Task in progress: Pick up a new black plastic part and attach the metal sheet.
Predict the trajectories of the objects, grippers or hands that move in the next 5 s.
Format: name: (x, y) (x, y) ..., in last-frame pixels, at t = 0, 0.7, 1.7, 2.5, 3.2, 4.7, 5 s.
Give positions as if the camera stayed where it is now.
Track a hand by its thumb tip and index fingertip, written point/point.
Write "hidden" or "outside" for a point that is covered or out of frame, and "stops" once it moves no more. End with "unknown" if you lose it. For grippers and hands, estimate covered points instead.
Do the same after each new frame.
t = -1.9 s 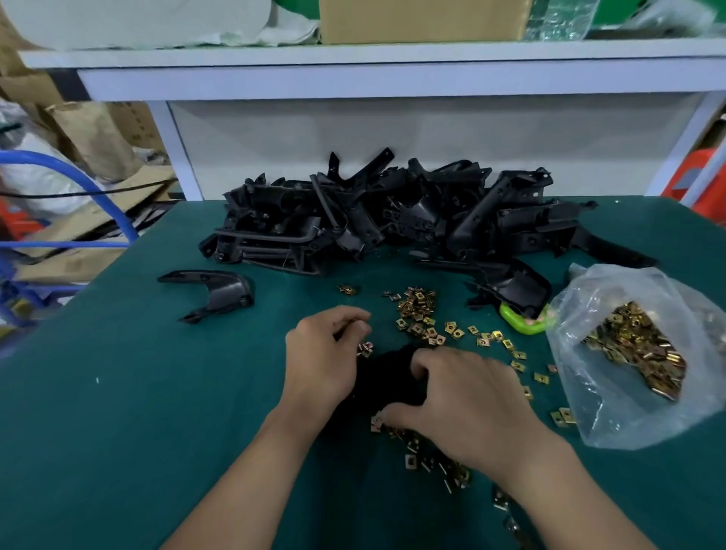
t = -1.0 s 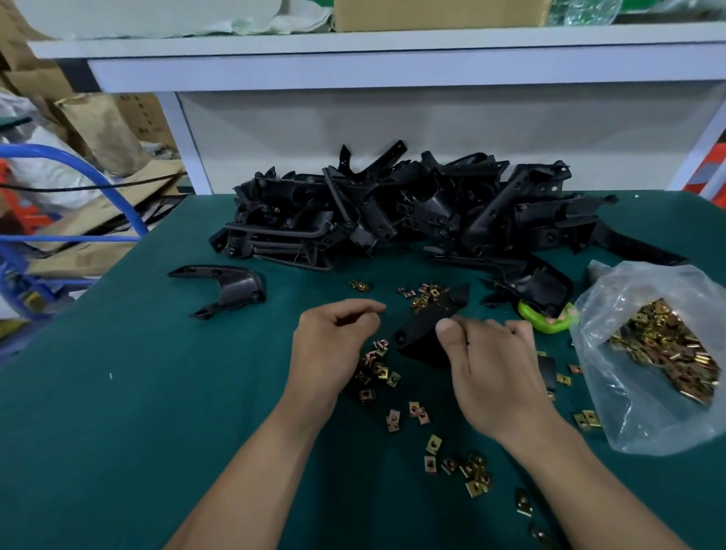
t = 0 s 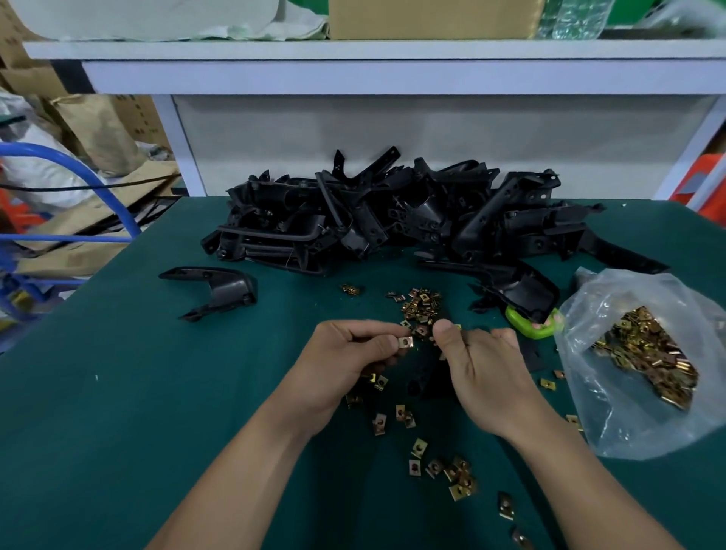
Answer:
black plastic part: (436, 369) (421, 370) (409, 371) (399, 372) (412, 366) (482, 349) (482, 352)
brass metal clip: (405, 341) (400, 348) hidden hidden (400, 335) (442, 351) (440, 352)
left hand: (399, 341)/(409, 332) (398, 348)/(405, 341) (400, 339)/(404, 326) (403, 342)/(397, 338) (404, 346)/(414, 338) (371, 375)/(375, 374) (387, 367)/(404, 359)
right hand: (445, 326)/(445, 372) (422, 350)/(433, 384) (414, 343)/(426, 384) (413, 341)/(423, 376) (418, 326)/(419, 361) (474, 302)/(472, 319) (473, 301)/(470, 320)

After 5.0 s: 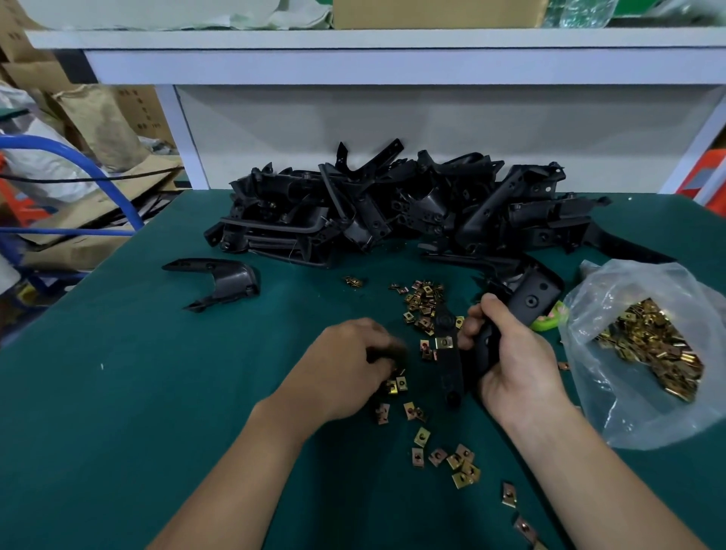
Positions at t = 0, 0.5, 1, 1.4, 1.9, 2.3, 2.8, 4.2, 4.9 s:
brass metal clip: (444, 342) (443, 341) (442, 341) (440, 340) (443, 331) (441, 329) (446, 327) (451, 332) (450, 322)
brass metal clip: hidden hidden hidden (393, 382) (411, 361) (428, 342) (435, 362) (447, 375) (457, 370)
left hand: (390, 357)/(407, 350) (381, 357)/(387, 360) (389, 374)/(393, 375) (383, 373)/(402, 376) (441, 363)/(414, 356) (423, 342)/(437, 341) (432, 361)/(445, 370) (439, 377)/(446, 392) (451, 359)/(464, 377)

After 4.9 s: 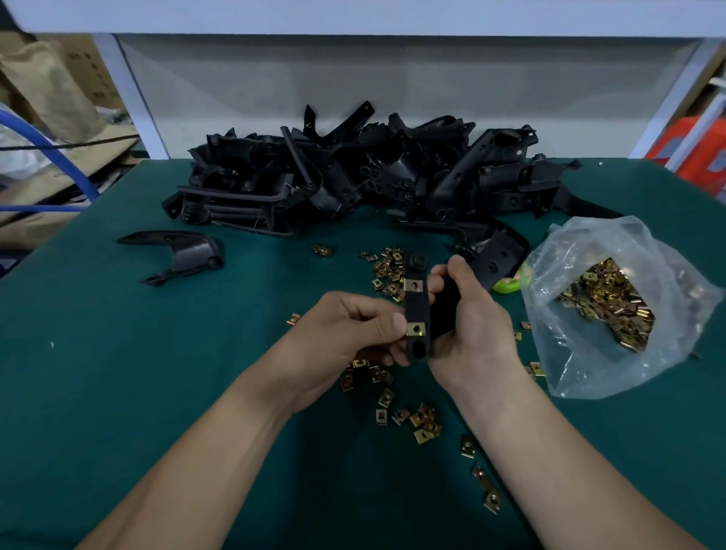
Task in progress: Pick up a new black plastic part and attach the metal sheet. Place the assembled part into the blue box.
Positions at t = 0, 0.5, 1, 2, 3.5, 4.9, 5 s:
black plastic part: (442, 306) (413, 292) (657, 240) outside hidden hidden hidden
black plastic part: hidden hidden hidden hidden (487, 237) (394, 264) (387, 257)
brass metal clip: (414, 286) (364, 264) (566, 196) hidden hidden hidden hidden
left hand: (410, 319)/(422, 337) (367, 282)/(386, 281) (581, 222)/(585, 231) outside (350, 311)/(347, 269) (363, 289)/(350, 253) (340, 281)/(336, 258)
right hand: (446, 256)/(432, 273) (421, 262)/(411, 261) (628, 250)/(610, 232) outside (416, 238)/(400, 206) (437, 255)/(446, 250) (426, 256)/(441, 249)

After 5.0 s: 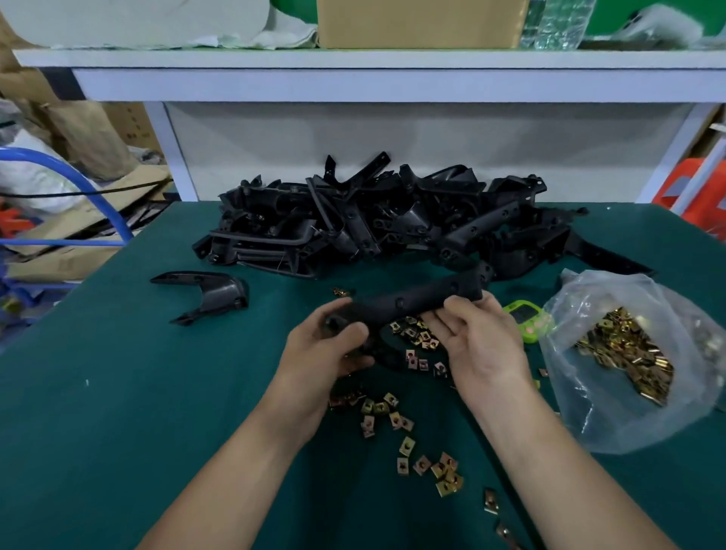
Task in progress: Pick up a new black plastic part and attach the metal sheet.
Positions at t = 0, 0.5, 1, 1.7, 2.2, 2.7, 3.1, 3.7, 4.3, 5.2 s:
black plastic part: (406, 304) (393, 332) (410, 332) (425, 318) (419, 333) (426, 324) (421, 330) (416, 336) (413, 339) (419, 336)
left hand: (362, 326)/(357, 303) (337, 312)/(352, 296) (362, 357)/(360, 352) (414, 390)/(415, 366) (379, 354)/(396, 354) (379, 329)/(383, 315) (377, 334)/(378, 317) (380, 342)/(381, 317) (373, 341)/(365, 316) (357, 320)/(377, 340)
right hand: (444, 302)/(458, 297) (419, 365)/(409, 328) (413, 357)/(417, 340) (433, 351)/(437, 329) (413, 358)/(416, 345) (472, 352)/(450, 336) (478, 354)/(451, 337) (474, 358)/(450, 341) (481, 368)/(450, 355) (462, 362)/(448, 347)

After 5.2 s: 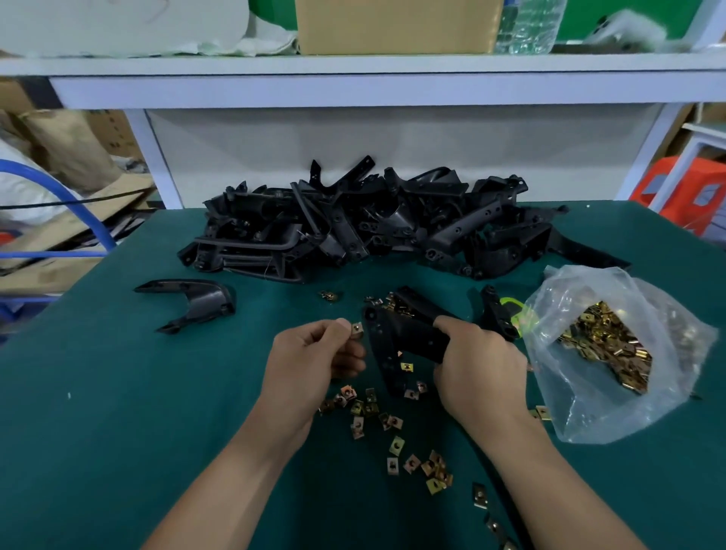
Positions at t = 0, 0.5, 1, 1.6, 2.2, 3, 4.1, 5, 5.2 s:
black plastic part: (406, 336) (402, 339) (404, 340) (391, 335) (383, 323) (404, 326) (414, 321) (408, 322) (414, 323)
brass metal clip: (356, 329) (365, 335) (362, 335) (350, 330) (344, 327) (368, 318) (379, 309) (372, 317) (382, 302)
brass metal clip: hidden hidden hidden hidden hidden hidden (340, 372) (359, 353) (360, 355)
left hand: (343, 321)/(363, 340) (352, 323)/(364, 350) (348, 322)/(365, 343) (335, 318)/(356, 340) (361, 324)/(364, 344) (336, 366)/(342, 364) (373, 373)/(367, 378) (351, 351)/(366, 354) (358, 358)/(365, 348)
right hand: (449, 360)/(435, 345) (449, 361)/(429, 343) (444, 363)/(427, 337) (456, 366)/(434, 357) (402, 354)/(412, 346) (412, 354)/(418, 346) (418, 348)/(422, 329) (412, 350)/(417, 333) (408, 350)/(415, 344)

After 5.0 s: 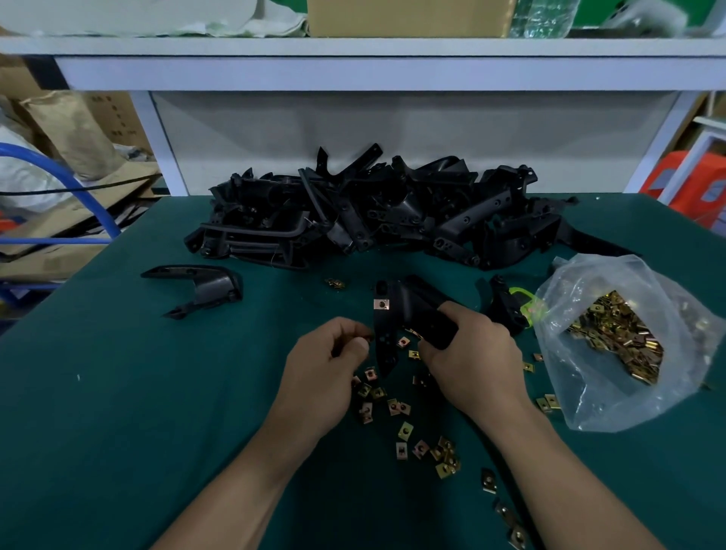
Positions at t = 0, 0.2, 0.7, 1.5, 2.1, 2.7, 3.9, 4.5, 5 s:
black plastic part: (417, 310) (424, 310) (406, 327) (427, 313) (420, 354) (442, 297) (428, 321) (407, 336) (421, 327)
brass metal clip: (381, 304) (392, 289) (395, 289) (401, 295) (389, 332) (445, 254) (394, 316) (373, 346) (386, 311)
brass metal clip: (369, 339) (369, 341) (382, 349) (361, 340) (383, 344) (406, 347) (390, 353) (394, 382) (390, 350)
left hand: (361, 337)/(377, 340) (367, 344)/(376, 334) (369, 353)/(385, 348) (352, 340)/(357, 346) (361, 352)/(368, 350) (408, 366)/(410, 336) (381, 356)/(390, 349) (389, 388)/(389, 395) (377, 326)/(408, 332)
right hand: (421, 337)/(427, 321) (417, 337)/(425, 331) (382, 351)/(404, 365) (437, 339)/(440, 340) (417, 388)/(429, 371) (411, 349)/(429, 369) (445, 347)/(452, 348) (465, 352)/(448, 351) (434, 352)/(447, 360)

